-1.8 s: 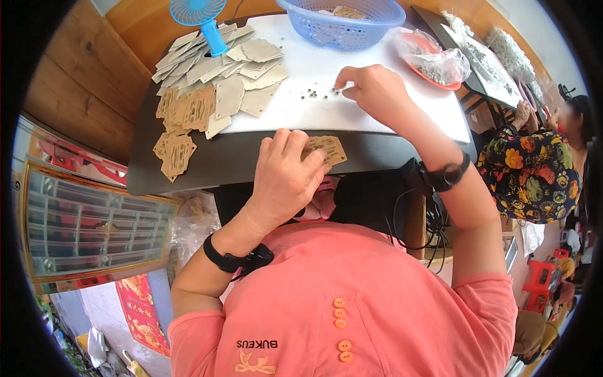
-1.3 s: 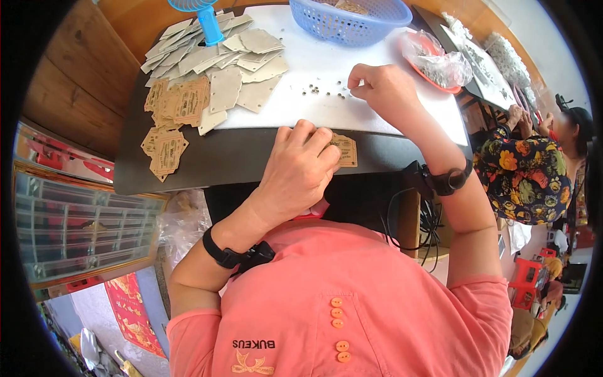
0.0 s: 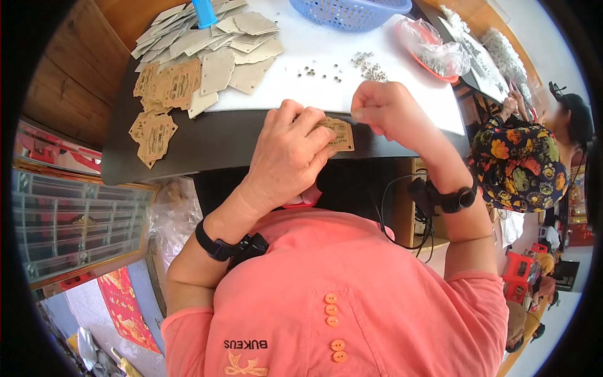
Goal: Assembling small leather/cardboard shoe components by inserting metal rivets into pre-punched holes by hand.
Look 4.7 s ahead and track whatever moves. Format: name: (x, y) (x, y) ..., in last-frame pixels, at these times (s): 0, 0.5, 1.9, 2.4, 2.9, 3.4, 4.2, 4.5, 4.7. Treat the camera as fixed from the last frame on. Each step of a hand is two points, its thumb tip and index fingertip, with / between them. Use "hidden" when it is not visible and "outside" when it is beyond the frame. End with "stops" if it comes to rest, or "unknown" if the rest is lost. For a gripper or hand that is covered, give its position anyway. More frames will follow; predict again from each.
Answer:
left hand: (328, 151)/(329, 137) (328, 152)/(330, 138) (322, 147)/(325, 137) (321, 149)/(325, 138) (325, 155)/(326, 144) (321, 157)/(323, 144) (320, 161)/(323, 143) (318, 156)/(323, 140) (316, 155)/(320, 141)
right hand: (357, 113)/(362, 116) (354, 131)/(359, 133) (352, 83)/(350, 82) (348, 84)/(346, 82) (351, 92)/(351, 90) (342, 123)/(345, 123) (338, 122)/(343, 123) (339, 114)/(343, 115) (339, 120)/(342, 121)

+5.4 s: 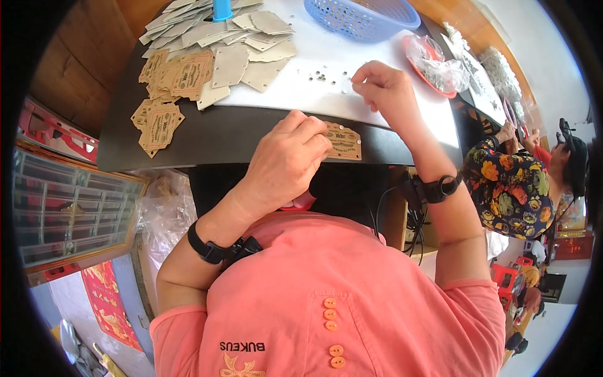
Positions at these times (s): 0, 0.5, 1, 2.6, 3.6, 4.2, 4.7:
brown printed leather label: (339, 142) (337, 144) (338, 147) (340, 155) (339, 148) (354, 66) (363, 5)
left hand: (320, 155)/(324, 149) (318, 157)/(325, 150) (318, 164)/(322, 155) (317, 169)/(324, 157) (312, 162)/(321, 155) (218, 137)/(218, 127) (178, 144)/(165, 114)
right hand: (355, 88)/(356, 86) (351, 88)/(352, 88) (341, 123)/(344, 121) (336, 132)/(337, 131) (332, 124)/(333, 122) (403, 67)/(393, 55) (294, 138)/(295, 131)

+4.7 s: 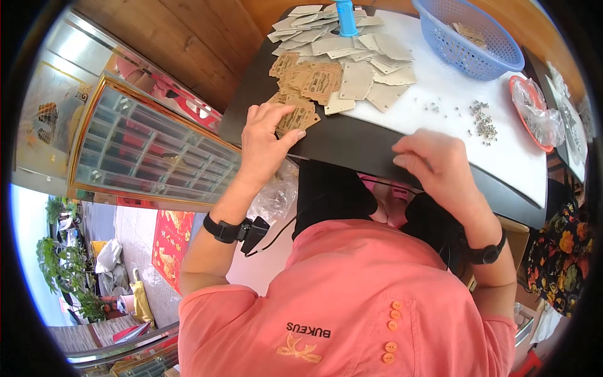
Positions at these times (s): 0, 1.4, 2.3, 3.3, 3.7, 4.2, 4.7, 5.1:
brown printed leather label: (297, 117) (442, 146) (433, 124) (447, 165) hidden hidden hidden hidden
beige punched backing piece: (356, 81) (359, 78) (421, 111) (446, 168) (443, 167) (444, 171) (443, 172) (441, 178)
left hand: (300, 137)/(293, 109) (362, 92)/(356, 64) (412, 122)/(407, 93) (421, 165)/(437, 140) (422, 166)/(437, 150) (422, 168)/(432, 162) (431, 171)/(434, 160) (445, 173)/(445, 163)
right hand: (402, 158)/(404, 152) (440, 148)/(442, 127) (435, 124)/(437, 102) (449, 173)/(458, 156) (449, 175)/(459, 162) (449, 175)/(455, 166) (452, 176)/(454, 169) (449, 177)/(448, 175)

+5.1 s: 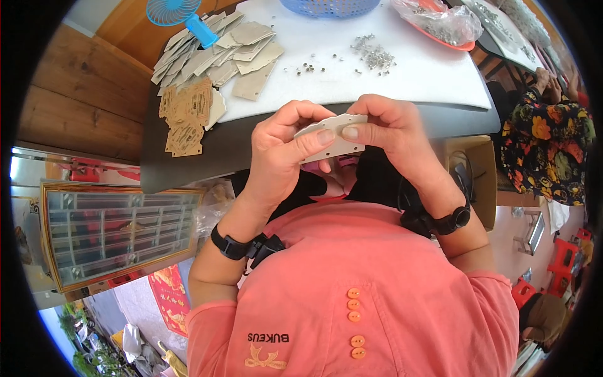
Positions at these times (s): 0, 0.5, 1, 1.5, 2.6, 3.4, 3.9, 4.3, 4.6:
beige punched backing piece: (331, 137) (311, 121) (306, 114) (310, 113) (322, 121) (343, 103) (350, 108) (340, 113) (339, 116)
left hand: (331, 130)/(331, 118) (312, 119)/(313, 99) (306, 112)/(305, 92) (300, 105)/(304, 92) (313, 134)/(315, 113) (319, 357)/(364, 360) (307, 148)/(314, 100) (317, 118)/(330, 90) (319, 122)/(329, 103)
right hand: (347, 130)/(348, 127) (359, 88)/(363, 89) (367, 70)/(368, 66) (331, 101)/(331, 98) (354, 117)/(355, 106) (361, 106)/(358, 93) (361, 114)/(356, 97) (360, 119)/(356, 100) (355, 120)/(358, 106)

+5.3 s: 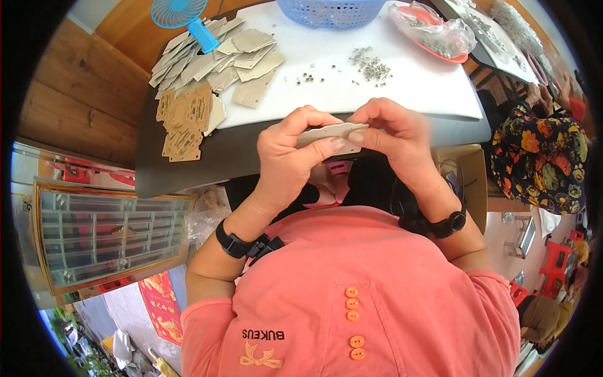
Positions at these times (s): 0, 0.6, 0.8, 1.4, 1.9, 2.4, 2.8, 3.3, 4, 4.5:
beige punched backing piece: (332, 138) (326, 133) (327, 132) (323, 129) (316, 127) (316, 127) (316, 126) (316, 125) (314, 123) (319, 123)
left hand: (334, 142)/(337, 123) (332, 131)/(335, 110) (329, 128)/(333, 110) (327, 124)/(327, 104) (321, 124)/(321, 106) (322, 124)/(321, 104) (322, 123)/(321, 105) (322, 121)/(321, 102) (318, 118)/(315, 101) (322, 118)/(319, 100)
right hand: (355, 137)/(355, 129) (353, 122)/(359, 116) (354, 118)/(357, 113) (354, 111)/(355, 109) (369, 87)/(368, 83) (366, 84)/(362, 81) (366, 84)/(362, 80) (359, 81)/(359, 80) (335, 108)/(337, 102) (340, 109)/(343, 102)

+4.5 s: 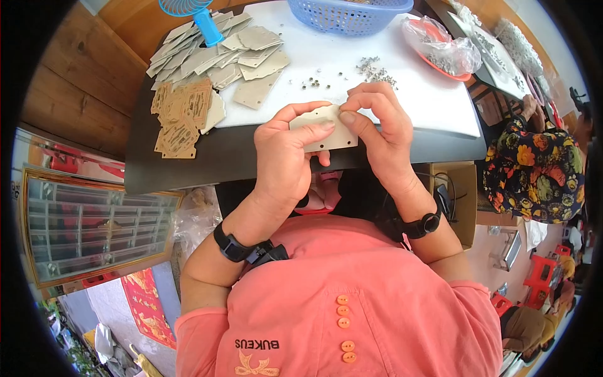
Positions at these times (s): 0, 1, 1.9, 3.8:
beige punched backing piece: (323, 129) (342, 133) (346, 133) (353, 139)
left hand: (327, 124)/(325, 105) (349, 133)/(347, 114) (335, 134)/(340, 123) (341, 144)/(348, 120)
right hand: (346, 116)/(350, 110) (368, 125)/(375, 118) (372, 123)/(368, 115) (366, 84)/(364, 84)

